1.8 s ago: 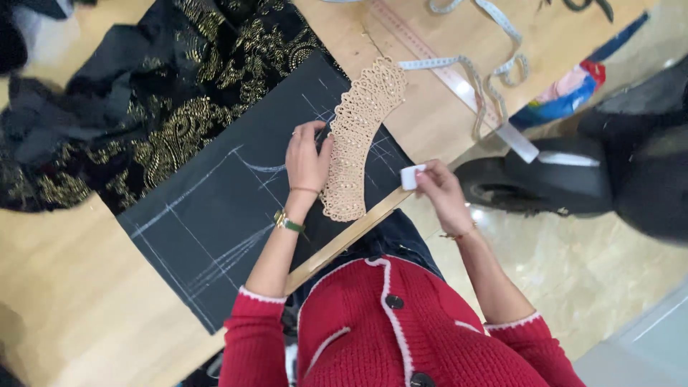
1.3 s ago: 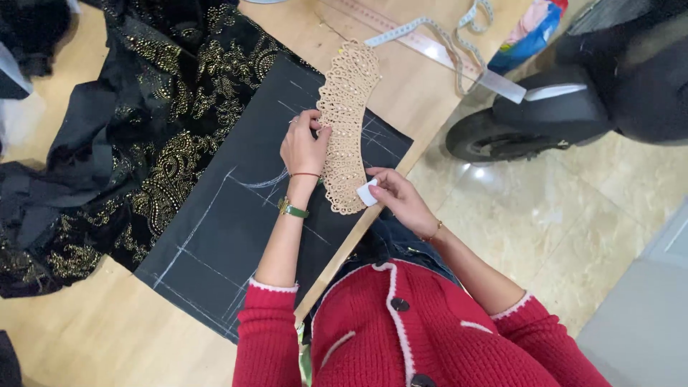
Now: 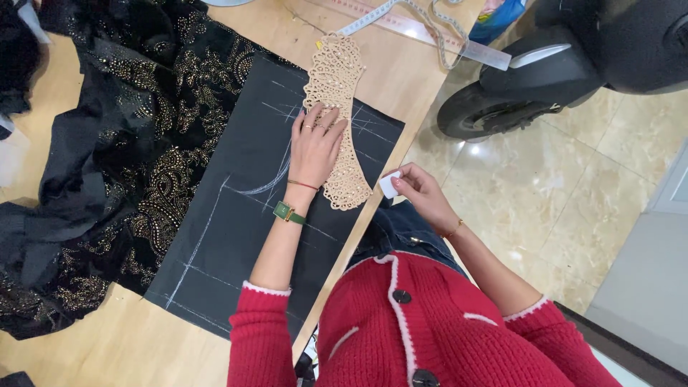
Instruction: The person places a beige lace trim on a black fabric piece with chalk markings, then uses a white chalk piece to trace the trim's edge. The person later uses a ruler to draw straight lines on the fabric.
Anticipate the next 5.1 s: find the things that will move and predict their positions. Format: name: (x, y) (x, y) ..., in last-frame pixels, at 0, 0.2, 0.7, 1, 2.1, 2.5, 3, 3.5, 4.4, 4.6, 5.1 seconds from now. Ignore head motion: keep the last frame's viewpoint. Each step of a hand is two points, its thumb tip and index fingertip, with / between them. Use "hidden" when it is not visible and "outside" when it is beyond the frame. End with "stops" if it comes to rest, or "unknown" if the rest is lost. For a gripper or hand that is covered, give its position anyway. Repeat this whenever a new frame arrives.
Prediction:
white tailor's chalk: (389, 184) (390, 185) (393, 180) (376, 146) (364, 133) (362, 133) (361, 135) (359, 136) (363, 117) (361, 142) (357, 150)
left hand: (343, 134)/(347, 122) (341, 135)/(348, 121) (353, 150)/(354, 136) (353, 154)/(352, 138) (345, 135)/(348, 126) (345, 132)/(346, 122) (349, 142)/(348, 124) (353, 154)/(349, 135) (350, 153)/(348, 137) (349, 163)/(349, 151) (353, 176)/(350, 160)
right hand: (390, 180)/(391, 179) (391, 181)/(392, 181) (396, 175)/(398, 175) (376, 145)/(382, 132) (366, 131)/(367, 121) (364, 133)/(364, 121) (363, 136)/(363, 123) (360, 136)/(359, 123) (364, 116)/(363, 105) (364, 142)/(362, 129) (361, 147)/(358, 137)

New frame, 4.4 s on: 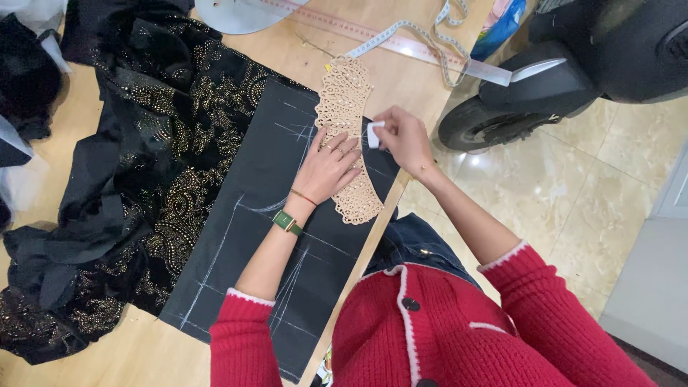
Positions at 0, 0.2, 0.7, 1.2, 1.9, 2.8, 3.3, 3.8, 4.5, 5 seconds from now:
white tailor's chalk: (375, 134) (374, 158) (370, 166) (390, 189) (381, 188) (395, 199) (384, 201) (384, 173) (368, 159) (368, 149)
left hand: (363, 169)/(361, 153) (363, 179)/(362, 167) (367, 191)/(364, 176) (367, 190)/(365, 176) (379, 218)/(375, 197) (382, 226)/(379, 205) (383, 229)/(380, 208) (375, 195)/(369, 170) (368, 180)/(361, 160) (367, 178)/(360, 160)
right hand: (376, 133)/(375, 123) (377, 158)/(375, 145) (373, 163)/(370, 154) (390, 184)/(384, 178) (381, 183)/(377, 177) (397, 195)/(392, 186) (385, 197)/(384, 191) (386, 170)/(384, 162) (371, 155)/(369, 147) (370, 146)/(369, 138)

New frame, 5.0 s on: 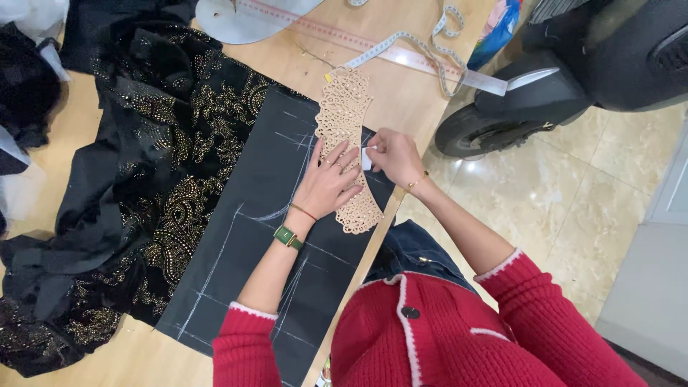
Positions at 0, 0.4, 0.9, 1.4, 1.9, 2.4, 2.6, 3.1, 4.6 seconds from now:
white tailor's chalk: (368, 158) (368, 132) (374, 178) (371, 184) (394, 197) (379, 193) (378, 196) (402, 227) (404, 172)
left hand: (367, 187)/(360, 169) (366, 187)/(359, 169) (372, 206)/(365, 185) (370, 205)/(365, 186) (376, 219)/(377, 200) (377, 224)/(376, 207) (377, 223)/(376, 207) (377, 222)/(375, 207) (360, 227)/(349, 216)
right hand: (370, 155)/(369, 147) (370, 128)/(371, 122) (376, 171)/(373, 165) (372, 176)/(370, 173) (395, 191)/(391, 187) (381, 186)/(378, 180) (380, 187)/(376, 182) (393, 216)/(392, 214) (407, 168)/(404, 164)

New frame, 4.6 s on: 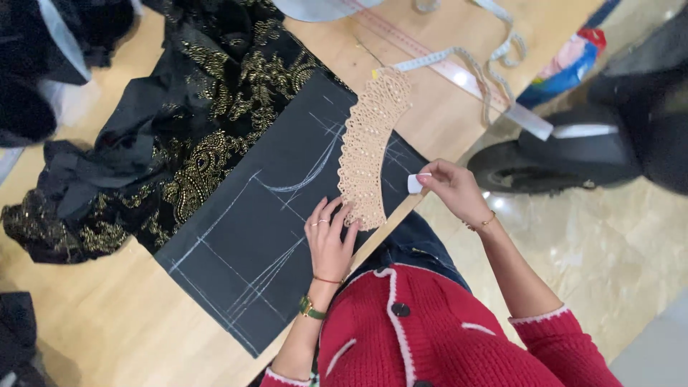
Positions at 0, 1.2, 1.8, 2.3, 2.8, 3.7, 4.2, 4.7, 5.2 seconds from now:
beige lace trim: (365, 145) (362, 143) (365, 2) stops
white tailor's chalk: (416, 183) (389, 89) outside (432, 63) (413, 96) (321, 205) (335, 218) (350, 268) (400, 192)
left hand: (358, 222)/(351, 208) (360, 201)/(336, 191) (358, 178)/(349, 167) (361, 209)/(339, 194) (314, 250)/(280, 251) (194, 338)/(162, 341) (174, 296)/(138, 296) (288, 251)/(271, 234) (369, 221)/(371, 201)
right hand: (420, 180)/(418, 175) (390, 80)/(395, 78) outside (439, 52)/(443, 50) (418, 82)/(415, 80) (320, 194)/(319, 191) (339, 209)/(337, 207) (356, 268)/(351, 266) (404, 198)/(405, 192)

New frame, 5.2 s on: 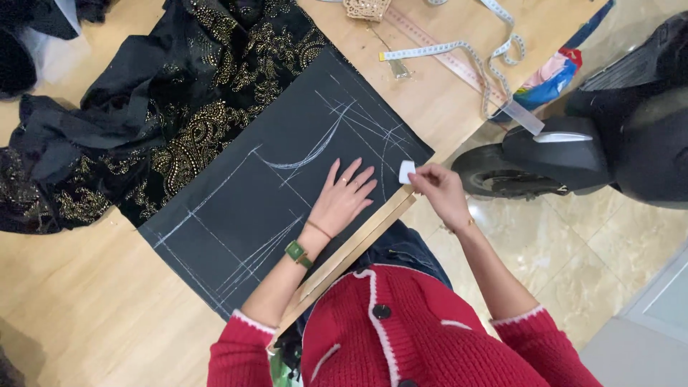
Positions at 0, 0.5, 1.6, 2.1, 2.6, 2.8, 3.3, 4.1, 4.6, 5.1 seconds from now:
white tailor's chalk: (406, 172) (392, 143) (389, 138) (387, 145) (382, 176) (391, 172) (382, 167) (382, 181) (395, 195) (385, 192)
left hand: (372, 201)/(376, 181) (377, 162)/(382, 144) (376, 147)/(383, 136) (372, 154)/(378, 147) (368, 152)/(379, 145) (370, 162)/(379, 155) (365, 172)/(376, 167) (368, 189)/(378, 182) (367, 198)/(377, 190) (369, 203)/(379, 195)
right hand: (410, 178)/(410, 172) (392, 148)/(399, 135) (389, 140)/(396, 129) (389, 148)/(394, 137) (382, 178)/(385, 167) (393, 175)/(395, 163) (382, 172)/(386, 160) (383, 185)/(385, 173) (398, 200)/(398, 188) (386, 198)/(388, 186)

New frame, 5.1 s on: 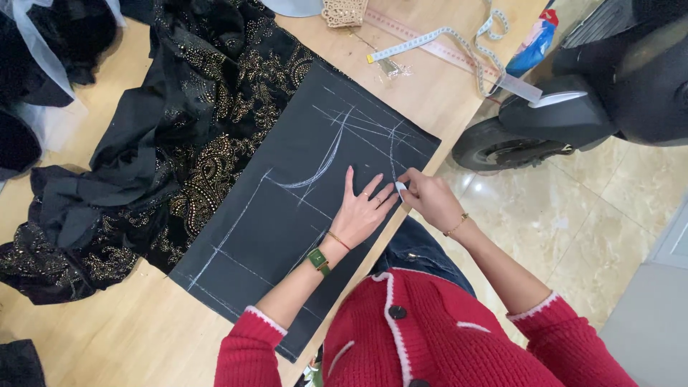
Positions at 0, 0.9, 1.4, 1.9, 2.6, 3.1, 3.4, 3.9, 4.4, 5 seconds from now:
white tailor's chalk: (401, 190) (418, 142) (436, 95) (379, 100) (414, 91) (383, 130) (354, 172) (316, 220) (292, 264) (280, 297)
left hand: (389, 205)/(397, 195) (403, 217)/(396, 179) (393, 168)/(367, 140) (418, 158)/(389, 137) (379, 170)/(344, 161) (336, 227)/(302, 235) (318, 307)/(288, 329) (293, 368)/outside outside outside
right hand: (404, 196)/(402, 184) (421, 139)/(419, 140) (443, 92)/(444, 89) (381, 102)/(378, 94) (414, 90)/(414, 86) (389, 123)/(381, 121) (358, 170)/(350, 166) (320, 220)/(304, 206) (295, 266)/(279, 258) (280, 296)/(275, 293)

